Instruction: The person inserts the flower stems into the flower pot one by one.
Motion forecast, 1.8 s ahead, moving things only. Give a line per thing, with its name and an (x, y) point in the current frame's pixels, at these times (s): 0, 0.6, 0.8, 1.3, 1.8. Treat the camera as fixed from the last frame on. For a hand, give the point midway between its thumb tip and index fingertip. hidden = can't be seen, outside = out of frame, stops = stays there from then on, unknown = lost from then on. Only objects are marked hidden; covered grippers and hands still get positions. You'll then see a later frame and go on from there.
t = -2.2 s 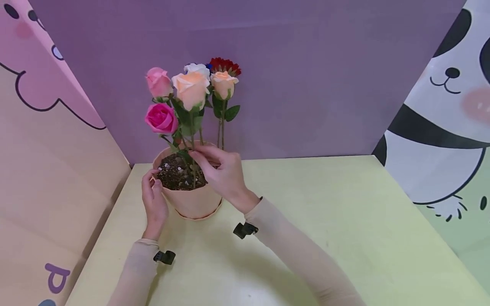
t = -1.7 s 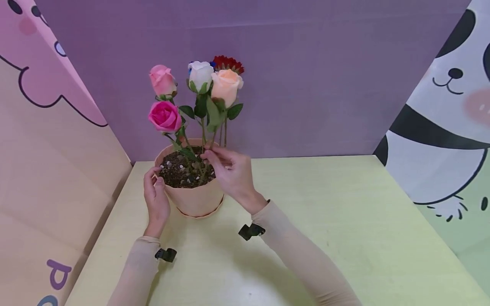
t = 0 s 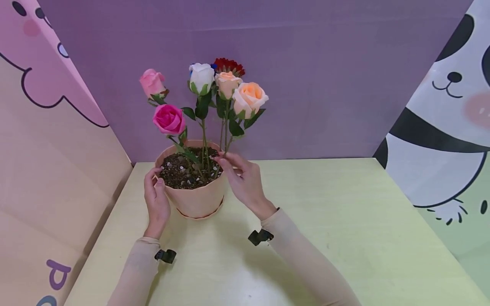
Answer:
peach rose: (242, 117) (257, 116) (260, 117) (228, 107) (227, 106)

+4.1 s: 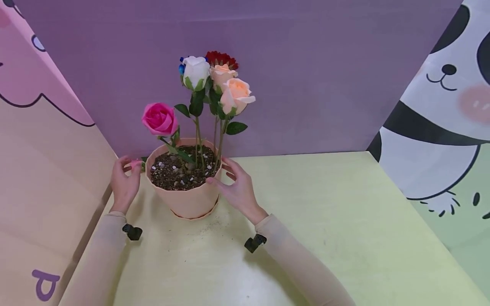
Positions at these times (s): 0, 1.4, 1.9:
left hand: (149, 159) (163, 163) (156, 162)

